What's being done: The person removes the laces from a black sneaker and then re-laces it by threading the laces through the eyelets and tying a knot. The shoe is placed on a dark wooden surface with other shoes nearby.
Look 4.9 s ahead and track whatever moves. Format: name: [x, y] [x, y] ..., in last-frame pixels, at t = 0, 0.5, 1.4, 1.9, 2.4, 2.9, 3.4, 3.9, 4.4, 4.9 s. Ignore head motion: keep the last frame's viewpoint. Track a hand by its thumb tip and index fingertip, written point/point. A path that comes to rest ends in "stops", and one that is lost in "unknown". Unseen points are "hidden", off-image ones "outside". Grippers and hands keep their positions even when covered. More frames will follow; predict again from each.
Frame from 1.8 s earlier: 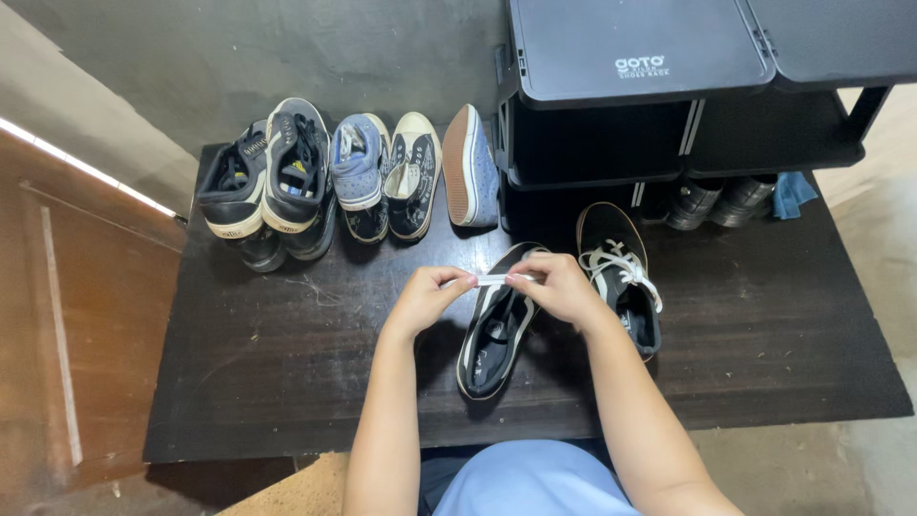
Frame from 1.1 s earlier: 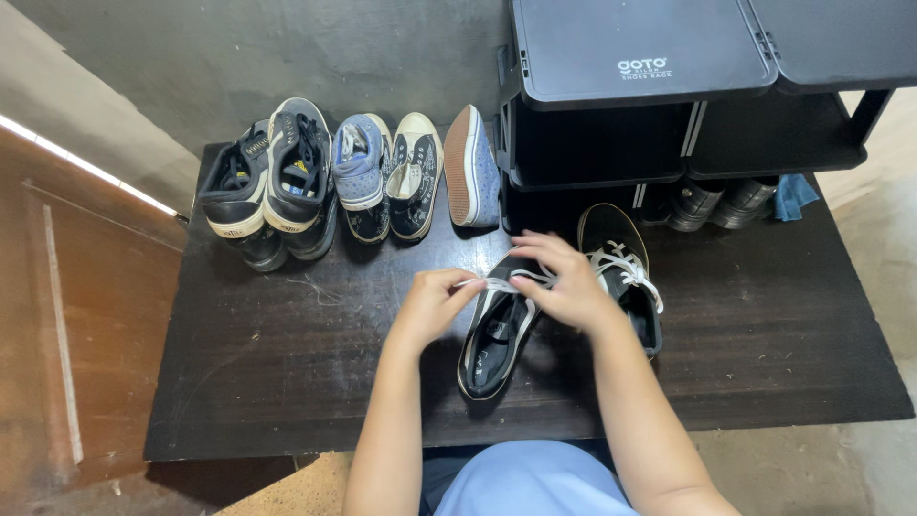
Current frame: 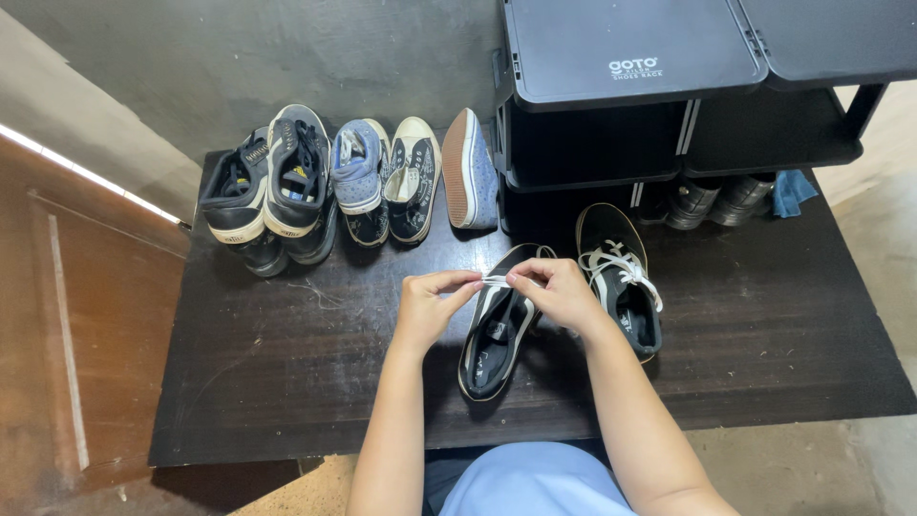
white shoelace: [494, 280] [492, 284] [492, 285] [487, 284] [486, 286] [490, 287] [490, 289] [488, 283] [477, 275] [540, 262]
left hand: [477, 286]/[477, 274] [478, 288]/[475, 280] [475, 288]/[476, 279] [474, 289]/[473, 280] [478, 292]/[475, 281] [483, 295]/[485, 281] [485, 295]/[486, 281] [471, 290]/[473, 281] [436, 282]/[434, 271] [500, 272]/[502, 274]
right hand: [510, 280]/[508, 280] [505, 285]/[504, 283] [489, 298]/[484, 278] [493, 292]/[485, 280] [494, 291]/[487, 285] [496, 292]/[492, 287] [496, 294]/[488, 286] [499, 289]/[496, 282] [516, 278]/[514, 278] [496, 297]/[495, 293]

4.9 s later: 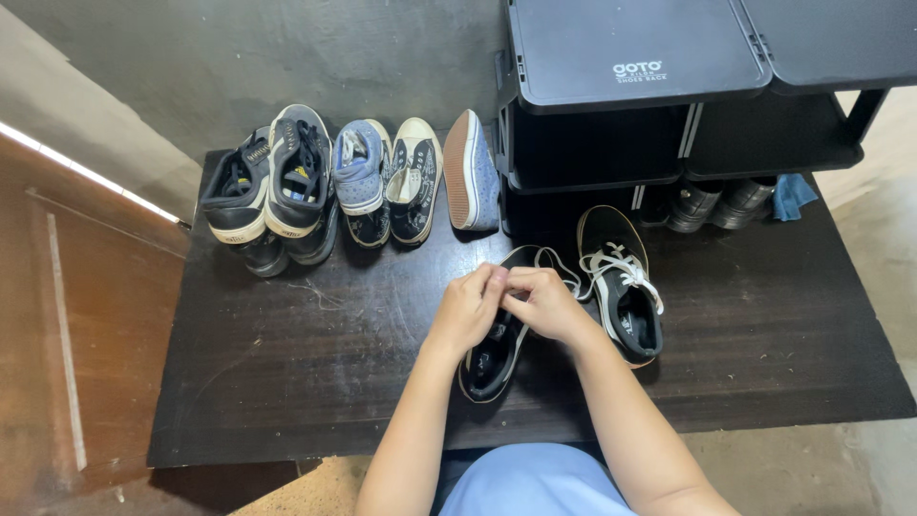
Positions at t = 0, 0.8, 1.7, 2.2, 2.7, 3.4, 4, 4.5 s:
white shoelace: [543, 262] [480, 274] [496, 278] [464, 278] [495, 281] [494, 284] [502, 273] [503, 266]
left hand: [503, 272]/[505, 273] [443, 277]/[428, 266] [479, 281]/[468, 277] [450, 288]/[432, 282] [515, 271]/[507, 281] [510, 293]/[493, 282] [506, 278]/[501, 269] [501, 271]/[498, 260]
right hand: [498, 297]/[497, 293] [518, 280]/[517, 281] [519, 283]/[515, 283] [505, 280]/[502, 279] [503, 284]/[504, 283] [498, 302]/[495, 288] [507, 281]/[509, 269] [510, 276]/[518, 272]

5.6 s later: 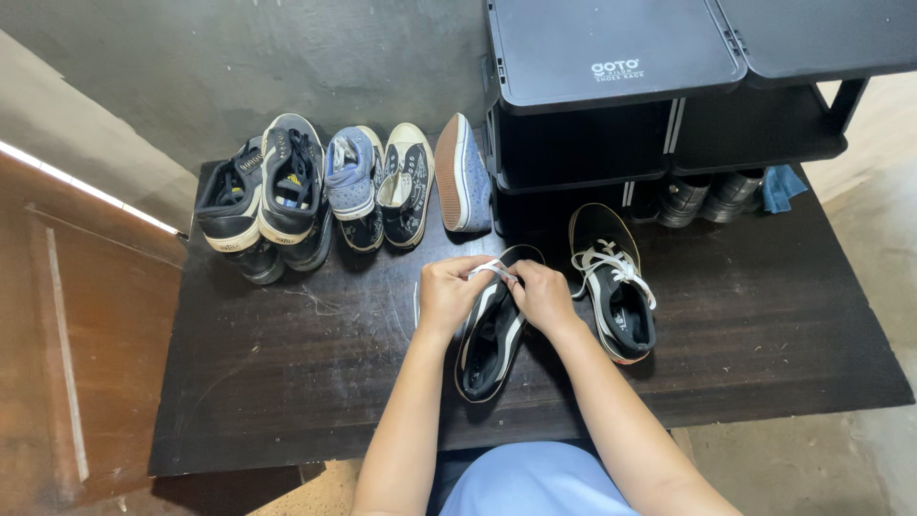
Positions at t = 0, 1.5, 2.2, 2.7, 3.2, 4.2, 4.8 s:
black sneaker with white side stripe: [493, 325] [503, 298] [502, 301] [497, 306] stops
white shoelace: [491, 267] [491, 256] [497, 262] [497, 266] [488, 263] [488, 261] [472, 260]
left hand: [493, 268]/[493, 257] [490, 258]/[487, 247] [497, 265]/[494, 253] [503, 267]/[502, 256] [492, 264]/[489, 253] [468, 259]/[463, 250] [473, 265]/[469, 254]
right hand: [506, 279]/[512, 273] [504, 297]/[518, 247] [499, 263]/[499, 246] [496, 264]/[493, 257] [488, 274]/[487, 256] [506, 263]/[512, 231] [485, 265]/[488, 258]

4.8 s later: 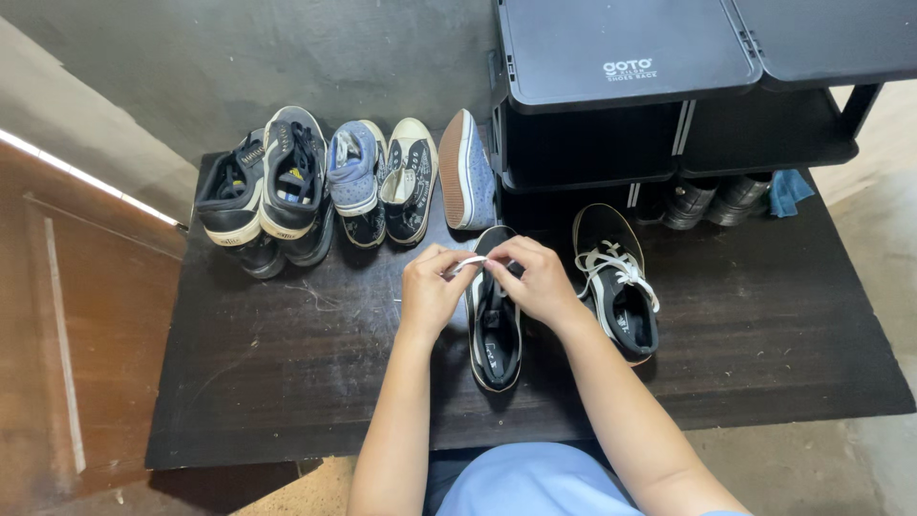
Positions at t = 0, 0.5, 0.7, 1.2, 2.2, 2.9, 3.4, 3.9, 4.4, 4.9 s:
white shoelace: [476, 261] [495, 263] [482, 262] [503, 265] [494, 267] [500, 247] [502, 254] [489, 264] stops
left hand: [476, 266]/[472, 254] [455, 260]/[447, 255] [473, 267]/[466, 260] [458, 263]/[450, 258] [483, 270]/[487, 278] [456, 259]/[458, 273] [452, 284]/[441, 301] [489, 276]/[491, 287] [482, 275]/[473, 279] [495, 290]/[494, 286]
right hand: [489, 265]/[492, 259] [539, 251]/[552, 213] [488, 278]/[489, 252] [558, 239]/[579, 206] [508, 268]/[504, 257] [544, 234]/[543, 227] [534, 235]/[531, 220] [500, 272]/[480, 253] [501, 274]/[495, 272] [502, 288]/[501, 269]

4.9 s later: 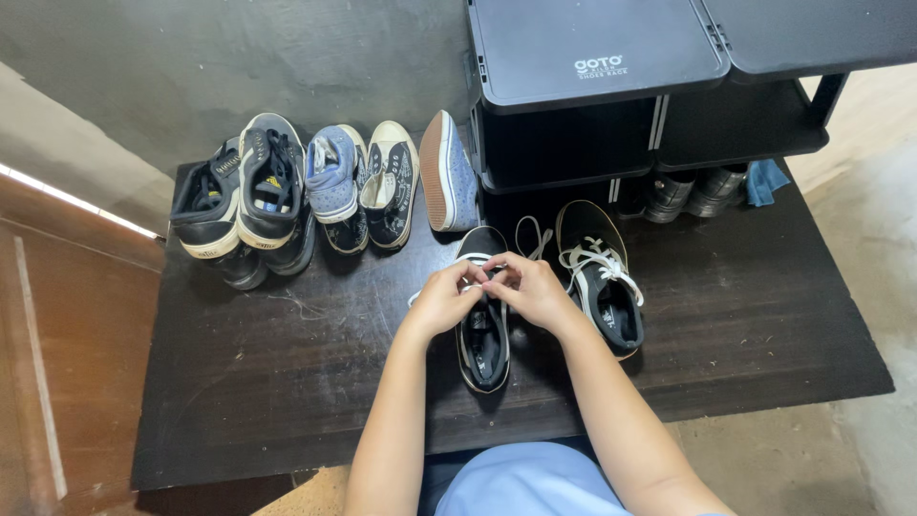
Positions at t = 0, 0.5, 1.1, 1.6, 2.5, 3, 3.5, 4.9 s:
white shoelace: [476, 261] [482, 262] [487, 259] [487, 260] [499, 264] [517, 269] [493, 265] [494, 277]
left hand: [482, 290]/[480, 286] [474, 278]/[471, 270] [485, 278]/[483, 271] [490, 277]/[486, 273] [486, 288]/[487, 273] [481, 252]/[478, 245] [473, 242]/[464, 229] [472, 247]/[467, 246]
right hand: [488, 288]/[486, 269] [477, 305]/[500, 281] [510, 287]/[503, 275] [501, 288]/[495, 277] [536, 263]/[534, 265] [563, 243]/[568, 235] [500, 281]/[506, 278] [517, 290]/[523, 292]

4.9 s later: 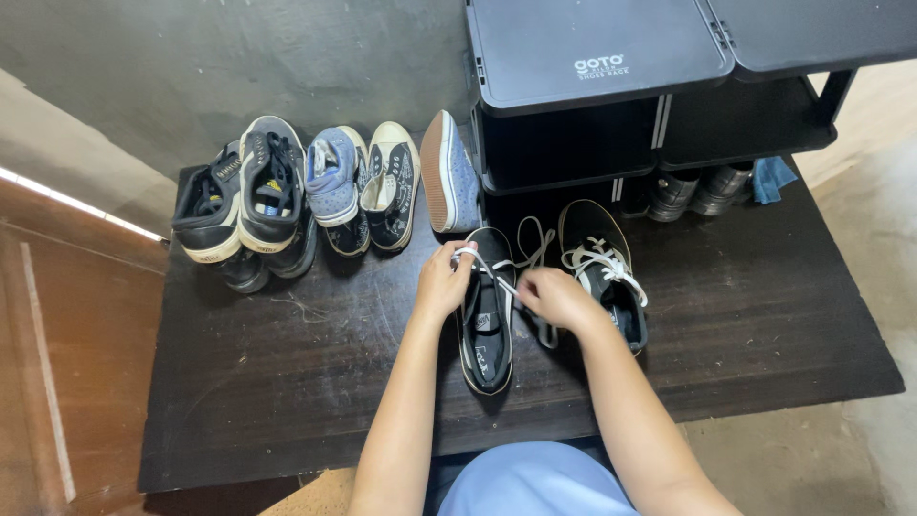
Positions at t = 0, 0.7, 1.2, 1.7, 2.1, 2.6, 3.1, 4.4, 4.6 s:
white shoelace: [496, 278] [506, 283] [506, 285] [499, 274] [502, 272] [503, 272] [509, 253] [527, 256] [529, 257]
left hand: [473, 248]/[467, 248] [480, 259]/[473, 255] [482, 268]/[474, 263] [486, 279]/[477, 262] [485, 279]/[476, 264] [487, 277]/[479, 263] [477, 251]/[471, 242] [442, 245]/[443, 240] [482, 237]/[487, 226]
right hand: [519, 291]/[524, 293] [535, 310]/[541, 305] [533, 301]/[542, 304] [502, 285]/[514, 286] [511, 260]/[510, 251] [509, 256]/[522, 268] [543, 247]/[551, 265] [691, 223]/[677, 268] [650, 233]/[635, 250]

